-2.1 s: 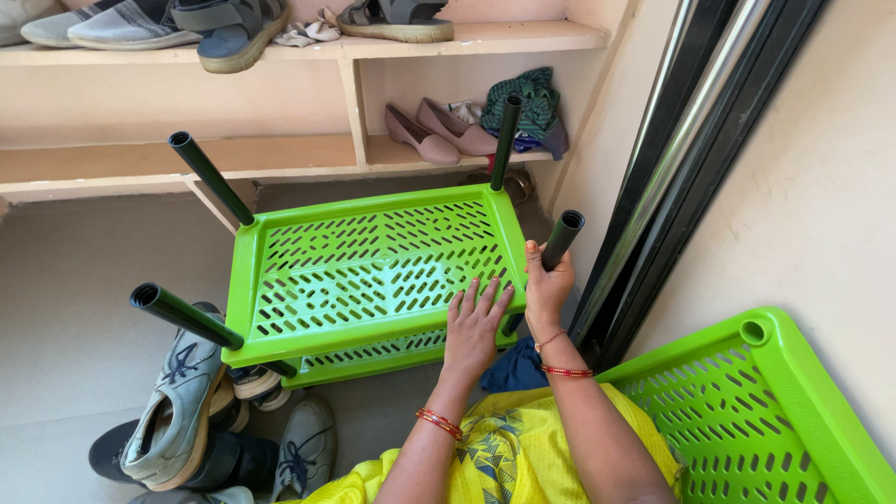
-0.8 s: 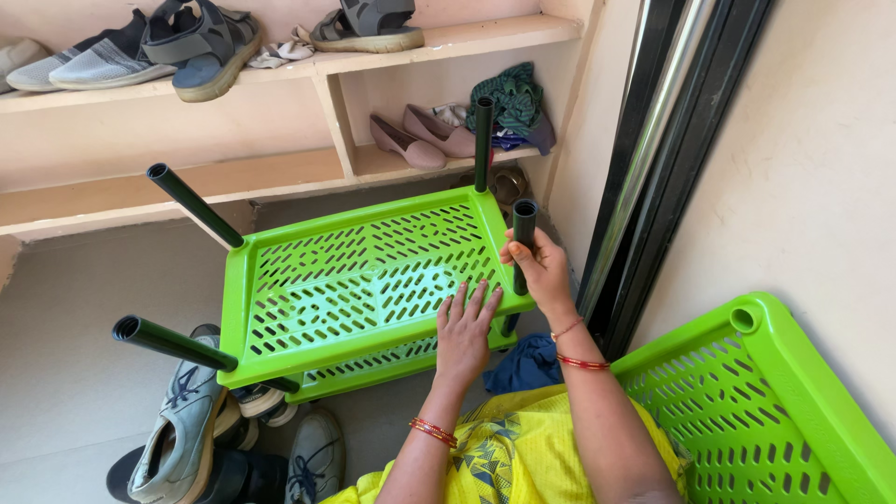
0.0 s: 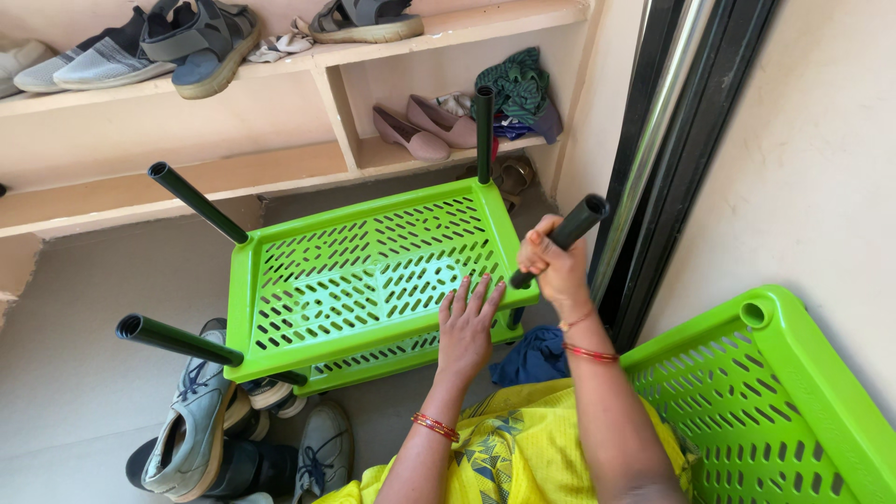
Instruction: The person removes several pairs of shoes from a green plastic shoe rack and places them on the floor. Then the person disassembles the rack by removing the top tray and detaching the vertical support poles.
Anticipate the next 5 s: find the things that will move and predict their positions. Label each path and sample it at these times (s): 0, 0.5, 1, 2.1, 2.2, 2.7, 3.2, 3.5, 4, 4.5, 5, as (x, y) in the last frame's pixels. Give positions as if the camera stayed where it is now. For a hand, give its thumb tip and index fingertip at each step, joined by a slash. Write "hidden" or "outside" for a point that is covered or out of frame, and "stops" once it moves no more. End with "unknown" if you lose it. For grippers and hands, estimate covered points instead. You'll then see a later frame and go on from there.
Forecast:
black plastic pole: (559, 241) (474, 256) (469, 271) (471, 265) (475, 248) (599, 275) (540, 377) (575, 404) (585, 410) (577, 385) (428, 368)
left hand: (479, 321)/(499, 283) (428, 266)/(415, 243) (437, 272)/(432, 258) (446, 267)/(430, 226) (453, 271)/(425, 224) (478, 321)/(490, 280) (441, 348)/(452, 294) (444, 349)/(452, 294) (450, 352)/(457, 294) (427, 349)/(452, 309) (402, 361)/(418, 371)
right hand: (530, 234)/(535, 244) (465, 274)/(468, 246) (468, 293)/(468, 263) (482, 292)/(473, 271) (490, 277)/(481, 263) (592, 288)/(598, 289) (546, 414)/(547, 377) (565, 451)/(568, 413) (562, 438)/(577, 407) (553, 425)/(561, 400) (433, 389)/(414, 377)

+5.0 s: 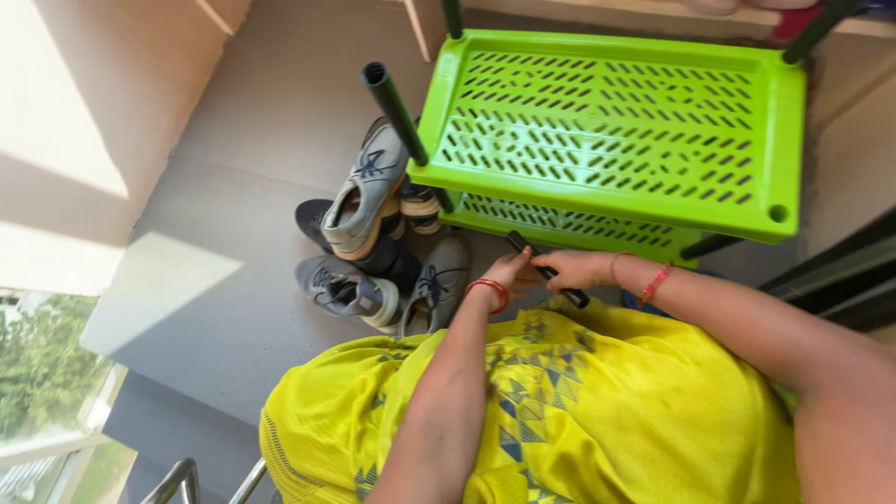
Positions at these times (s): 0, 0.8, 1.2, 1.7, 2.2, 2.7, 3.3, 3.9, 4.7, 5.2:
black plastic pole: (396, 115) (396, 115) (396, 115) (396, 115) (434, 181) (433, 181) (433, 185) (432, 178) (428, 182) (428, 175)
green plastic shoe rack: (602, 129) (602, 129) (602, 129) (602, 129) (608, 173) (601, 167) (602, 163) (598, 156) (597, 159) (591, 162)
left hand: (522, 253)/(531, 268) (427, 275)/(420, 261) (437, 295)/(429, 274) (424, 215)/(402, 192) (461, 231)/(441, 194) (476, 223)/(456, 188) (474, 217)/(456, 182) (471, 213)/(450, 177) (475, 214)/(455, 186) (472, 214)/(450, 180)
right hand: (548, 293)/(530, 273) (499, 322)/(486, 306) (493, 311)/(476, 299) (458, 194)/(452, 164) (410, 180)/(434, 196) (411, 188)/(432, 191) (421, 201)/(437, 188) (423, 194)/(432, 181) (414, 200)/(427, 188) (404, 169)/(427, 176)

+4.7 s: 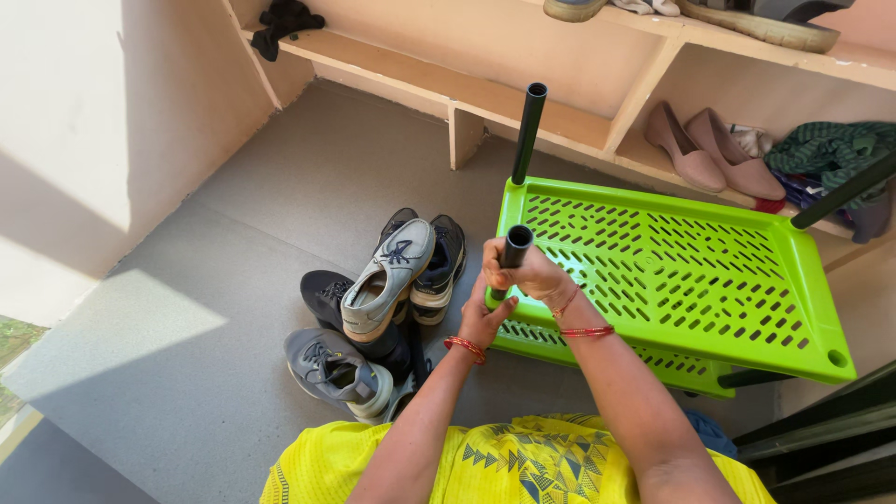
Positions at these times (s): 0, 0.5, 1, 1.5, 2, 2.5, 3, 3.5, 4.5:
black plastic pole: (510, 262) (501, 255) (499, 262) (509, 258) (513, 249) (551, 243) (537, 254) (511, 233) (428, 346)
left hand: (513, 298)/(496, 268) (512, 298)/(493, 262) (485, 280)/(497, 260) (515, 296)/(498, 266) (516, 295)/(497, 260) (516, 290)/(504, 270) (512, 288)/(507, 262) (451, 263)/(454, 243) (427, 349)/(433, 355)
right hand: (481, 276)/(491, 266) (470, 245)/(489, 255) (456, 262)/(500, 250) (488, 263)/(495, 257) (491, 239)/(503, 232) (566, 212)/(568, 223) (519, 271)/(536, 257) (549, 225)/(551, 219) (432, 390)/(420, 356)

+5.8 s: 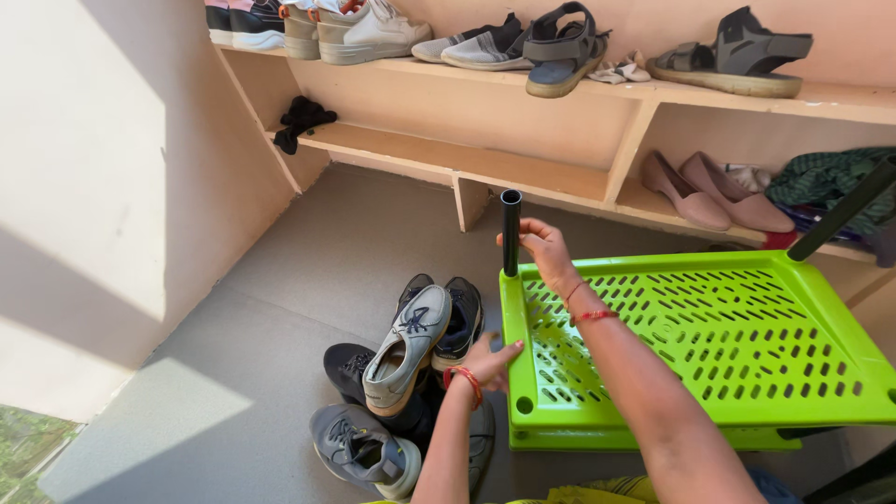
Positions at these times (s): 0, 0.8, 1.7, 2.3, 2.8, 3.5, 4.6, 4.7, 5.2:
black plastic pole: (511, 234) (498, 239) stops
green plastic shoe rack: (679, 340) (670, 338) (668, 340) (667, 346) (664, 340) stops
left hand: (517, 346)/(489, 331) (536, 335)/(506, 297) (537, 346)/(519, 307) (532, 354)/(520, 315) (534, 345)/(502, 297) (535, 343)/(501, 296) (536, 343)/(518, 302) (535, 344)/(506, 299) (537, 342)/(502, 297)
right hand: (515, 240)/(509, 223) (480, 249)/(493, 255) (481, 229)/(496, 241) (475, 242)/(497, 239) (478, 244)/(490, 246) (479, 233)/(488, 236) (483, 228)/(492, 236) (482, 226)/(489, 238) (479, 242)/(504, 238)

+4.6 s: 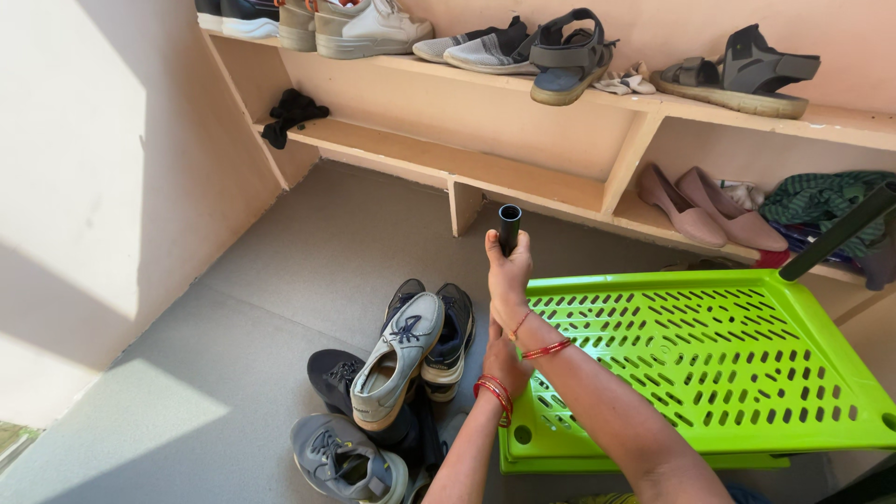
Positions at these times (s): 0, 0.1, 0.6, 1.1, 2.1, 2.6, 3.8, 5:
black plastic pole: (507, 248) (510, 248) (509, 250) (513, 255) (518, 274) (522, 318) (440, 358) (428, 407)
left hand: (537, 352)/(520, 309) (536, 353)/(508, 305) (538, 352)/(504, 304) (537, 352)/(505, 304) (514, 323)/(480, 292) (511, 333)/(503, 307) (428, 359)/(429, 336) (424, 410)/(421, 427)
right hand: (489, 232)/(498, 240) (488, 230)/(495, 243) (486, 246)/(511, 243) (505, 264)/(510, 252) (500, 293)/(505, 279) (493, 337)/(509, 327) (447, 375)/(455, 355) (441, 441)/(436, 412)

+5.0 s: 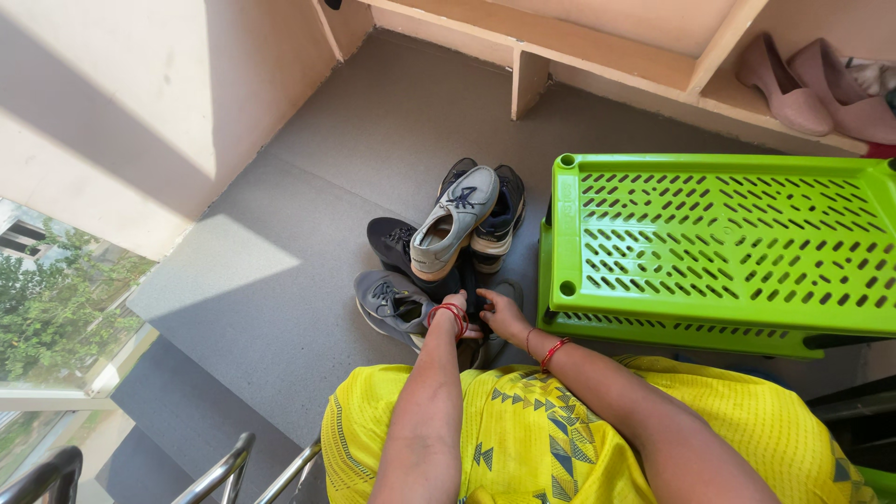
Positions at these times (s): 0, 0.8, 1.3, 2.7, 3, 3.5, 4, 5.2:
green plastic shoe rack: (725, 238) (725, 238) (700, 219) (707, 226) (703, 223) (706, 213) (712, 208) (715, 211)
left hand: (465, 290)/(461, 305) (660, 295)/(655, 265) (608, 284)/(674, 259) (732, 350)/(756, 280) (732, 346)/(755, 276) (737, 338)/(761, 265) (725, 325)/(779, 254) (737, 326)/(787, 253)
right hand: (480, 316)/(477, 291) (712, 184)/(712, 172) (879, 214)/(880, 207) outside outside outside outside outside

